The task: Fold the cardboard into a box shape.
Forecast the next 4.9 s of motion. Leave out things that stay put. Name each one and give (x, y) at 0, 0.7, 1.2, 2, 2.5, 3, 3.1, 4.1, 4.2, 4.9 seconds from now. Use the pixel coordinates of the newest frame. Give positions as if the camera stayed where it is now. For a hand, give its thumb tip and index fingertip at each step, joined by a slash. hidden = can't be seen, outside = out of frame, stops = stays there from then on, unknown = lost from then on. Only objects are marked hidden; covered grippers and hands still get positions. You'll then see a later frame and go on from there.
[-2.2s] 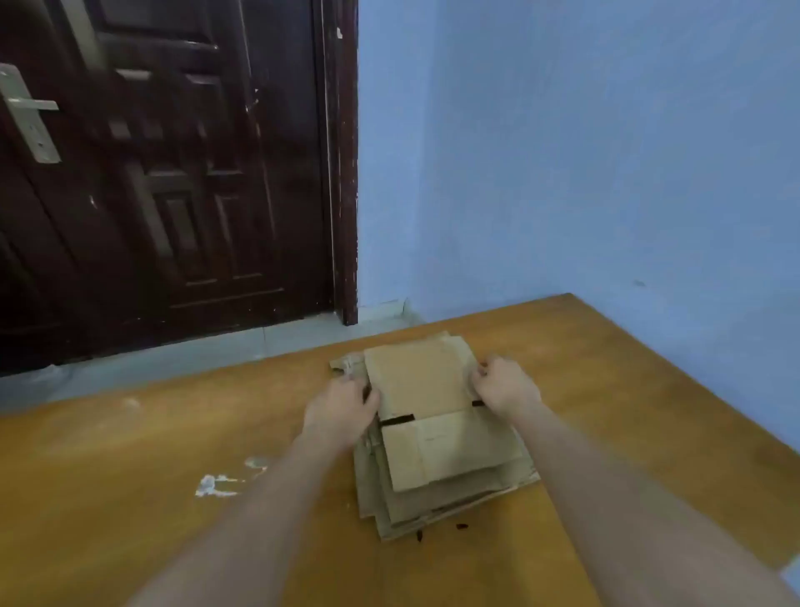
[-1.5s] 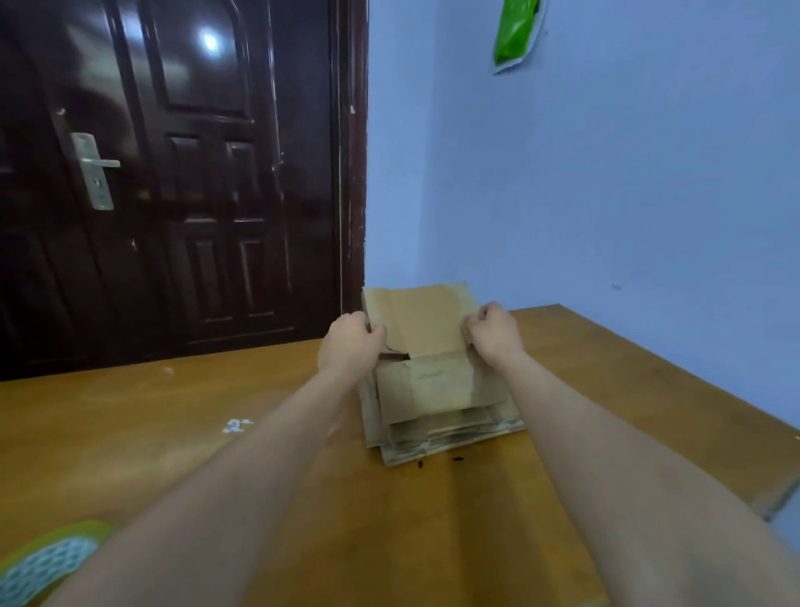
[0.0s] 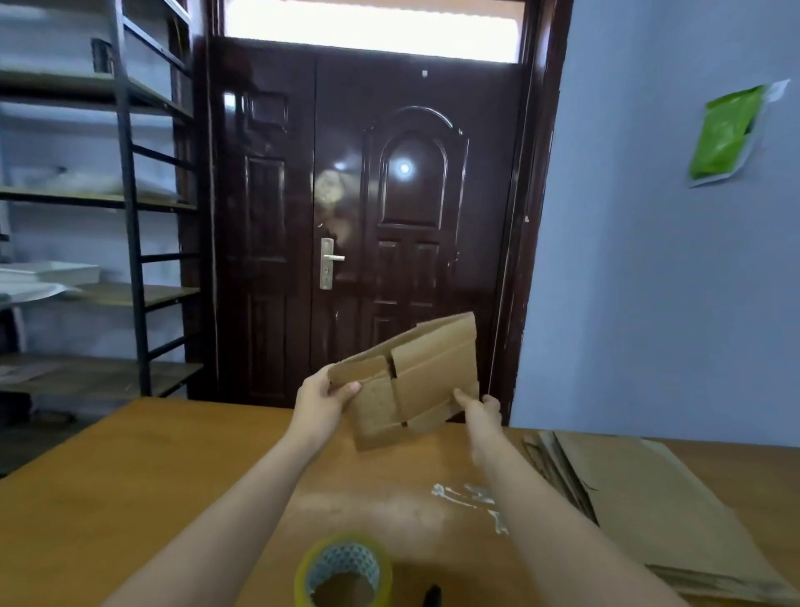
small brown cardboard box: (406, 379) (409, 436) (400, 440) (400, 435) (402, 433) (402, 435) (401, 438) (399, 443) (398, 444) (399, 453)
left hand: (356, 381)/(361, 364) (367, 413)/(353, 383) (353, 458)/(335, 420) (366, 422)/(344, 385) (375, 411)/(371, 389) (378, 412)/(382, 405) (376, 411)/(382, 412) (375, 414)/(372, 403) (375, 415)/(369, 397) (380, 419)/(378, 416)
right hand: (455, 389)/(475, 394) (445, 425)/(464, 407) (423, 437)/(444, 421) (416, 423)/(446, 388) (417, 418)/(434, 386) (420, 418)/(436, 389) (419, 419)/(435, 389) (422, 413)/(447, 389) (423, 415)/(460, 389) (430, 426)/(427, 413)

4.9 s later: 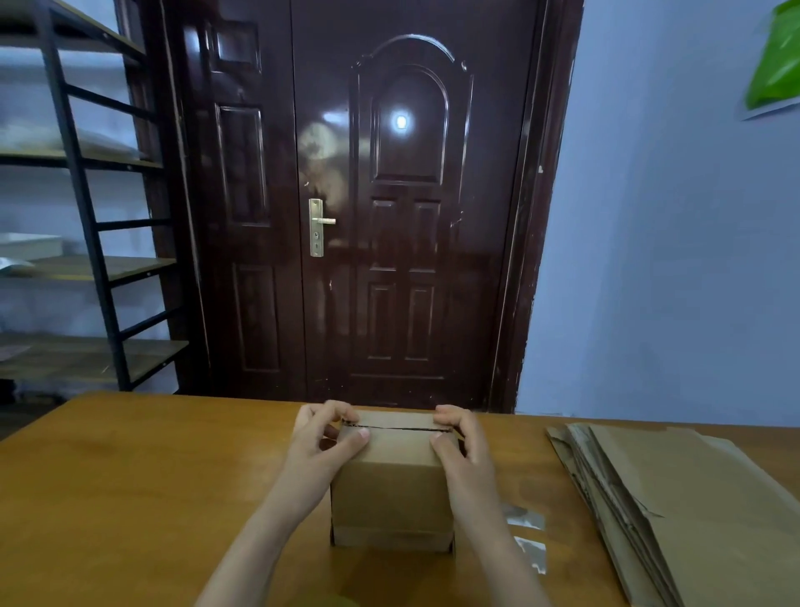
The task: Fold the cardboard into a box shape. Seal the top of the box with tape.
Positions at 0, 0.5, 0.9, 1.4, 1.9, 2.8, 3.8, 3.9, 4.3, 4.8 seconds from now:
small brown cardboard box: (391, 478) (391, 479) (391, 483) (396, 490) (405, 458) (397, 485) stops
yellowish roll of clear tape: outside outside outside outside (380, 527) (434, 401) (434, 399) (428, 382) (427, 342) (533, 383)
left hand: (366, 428)/(363, 423) (362, 425)/(376, 420) (369, 442)/(372, 420) (374, 443)/(370, 418) (371, 444)/(369, 428) (381, 384)/(378, 401) (363, 379)/(375, 401) (357, 362)/(374, 384) (354, 334)/(372, 345) (323, 291)/(338, 297)
right hand: (433, 435)/(428, 418) (441, 420)/(433, 404) (443, 423)/(437, 406) outside (372, 587)/(348, 526) (382, 383)/(381, 379) (389, 380)/(385, 369) (394, 365)/(390, 342) (455, 312)/(434, 334) (517, 320)/(536, 363)

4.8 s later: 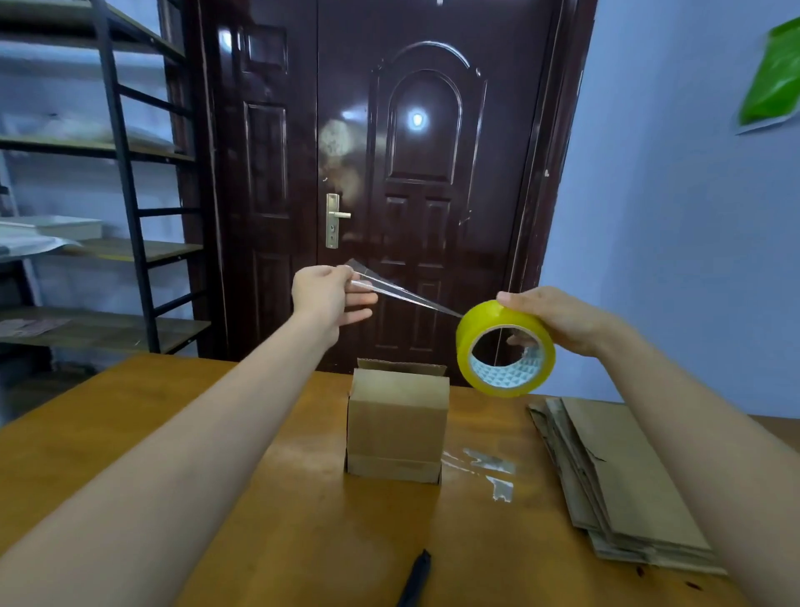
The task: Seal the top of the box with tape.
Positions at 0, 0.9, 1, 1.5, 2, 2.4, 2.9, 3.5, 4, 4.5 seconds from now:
yellowish roll of clear tape: (505, 349) (527, 380) (525, 382) (524, 401) (529, 401) (529, 402) (526, 400) (534, 393) (522, 425) (500, 450)
left hand: (346, 270)/(357, 275) (347, 324)/(354, 337) (347, 330)/(351, 342) (354, 346)/(354, 345) (369, 357)/(375, 355) (371, 341)/(365, 311) (374, 363)/(367, 329) (369, 372)/(363, 338) (365, 372)/(354, 352) (362, 377)/(356, 367)
right hand: (490, 295)/(503, 329) (489, 341)/(523, 355) (486, 342)/(522, 355) (487, 358)/(521, 374) (493, 358)/(522, 377) (495, 356)/(522, 378) (492, 356)/(521, 374) (501, 346)/(537, 366) (481, 375)/(513, 398) (461, 403)/(495, 423)

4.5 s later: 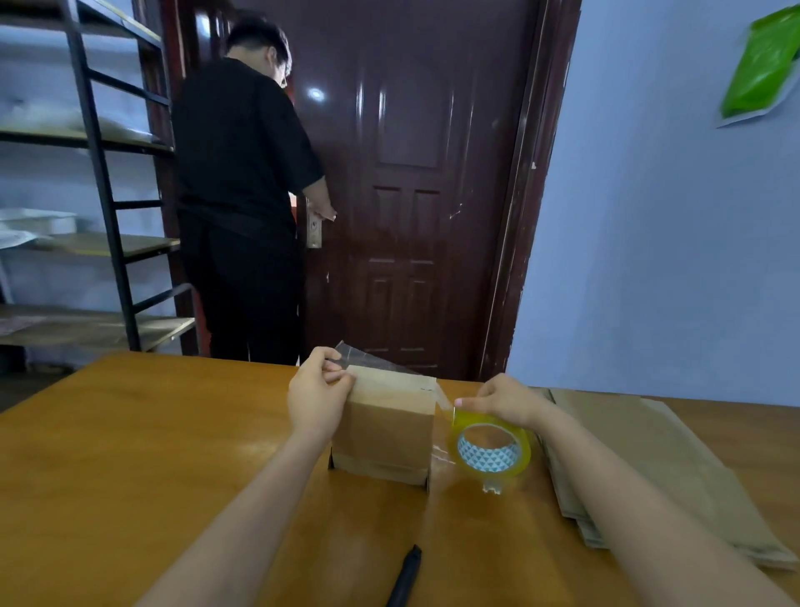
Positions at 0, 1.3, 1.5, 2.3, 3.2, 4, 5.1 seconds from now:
small brown cardboard box: (384, 424) (383, 426) (382, 426) (380, 424) (379, 427) (388, 429) (366, 428)
yellowish roll of clear tape: (489, 443) (469, 452) (470, 449) (467, 454) (464, 454) (469, 452) (463, 446)
left hand: (349, 372)/(343, 363) (343, 368)/(344, 370) (342, 369)/(346, 368) (340, 372)/(336, 380) (374, 339)/(367, 330) (425, 370)/(414, 380) (414, 429)/(417, 367)
right hand: (450, 397)/(484, 416) (423, 384)/(450, 395) (418, 385)/(446, 395) (417, 386)/(443, 398) (418, 389)/(447, 400) (456, 398)/(471, 423) (441, 394)/(459, 420)

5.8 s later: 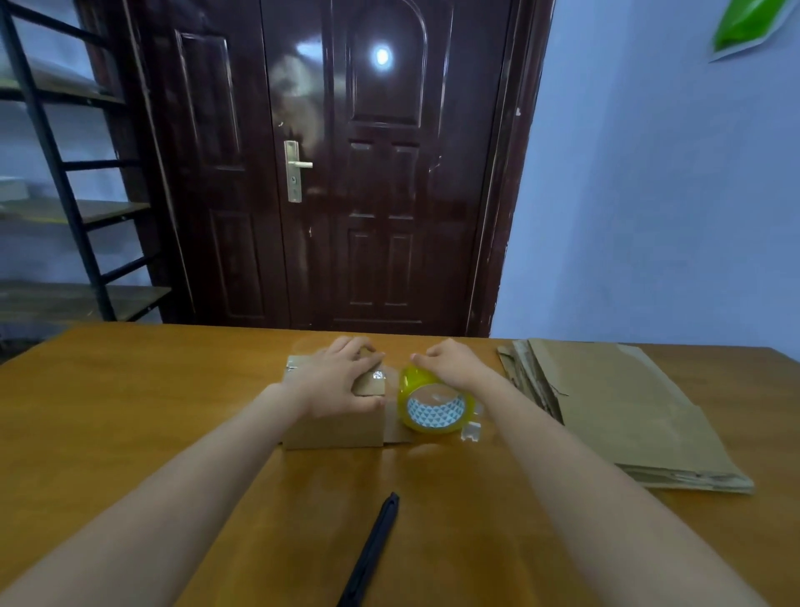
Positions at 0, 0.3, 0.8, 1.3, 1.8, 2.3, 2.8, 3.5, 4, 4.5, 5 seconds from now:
small brown cardboard box: (334, 408) (333, 407) (337, 411) (335, 412) (332, 412) (332, 412) (333, 410) (331, 411) (329, 409) (329, 408) (303, 407)
black utility knife: (369, 553) (369, 553) (369, 553) (371, 484) (430, 415) (412, 397) (407, 472) (380, 548) stops
left hand: (388, 395)/(387, 345) (392, 394)/(408, 360) (399, 394)/(419, 358) (397, 396)/(420, 357) (390, 403)/(421, 358) (389, 402)/(419, 359) (388, 403)/(421, 360) (387, 404)/(420, 355) (379, 403)/(400, 361) (377, 405)/(398, 374) (350, 404)/(367, 373)
right hand: (409, 352)/(428, 369) (421, 346)/(437, 360) (346, 521)/(362, 526) (375, 494)/(366, 430) (437, 425)/(425, 403) (421, 401)/(422, 401) (429, 474)/(423, 485) (423, 386)/(416, 372) (404, 363)/(398, 359) (404, 376)/(396, 373) (397, 380)/(398, 375)

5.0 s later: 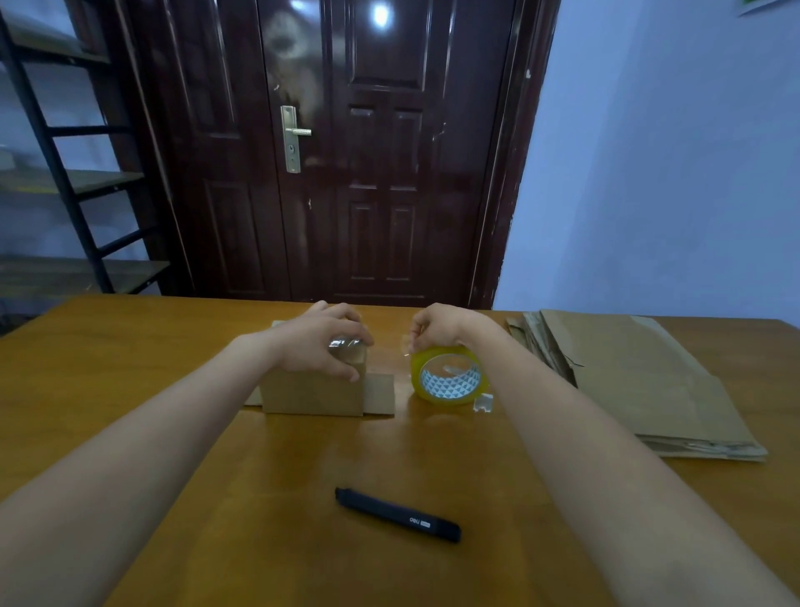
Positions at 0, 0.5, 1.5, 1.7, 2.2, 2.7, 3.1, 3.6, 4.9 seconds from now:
small brown cardboard box: (315, 378) (314, 373) (327, 363) (327, 362) (327, 357) stops
yellowish roll of clear tape: (449, 373) (450, 374) (431, 425) (431, 426) (432, 430) (437, 420) (436, 419) (435, 419) (423, 430)
left hand: (363, 374)/(379, 343) (368, 372)/(372, 356) (377, 353)/(384, 326) (376, 354)/(383, 326) (376, 353)/(382, 298) (369, 348)/(367, 287) (337, 378)/(351, 302) (340, 373)/(351, 303) (320, 319)/(296, 332)
right hand: (410, 350)/(411, 346) (413, 348)/(409, 345) (398, 448)/(379, 430) (396, 448)/(374, 422) (394, 434)/(378, 404) (391, 438)/(383, 439) (392, 449)/(385, 464) (390, 456)/(360, 440) (362, 318)/(361, 326)

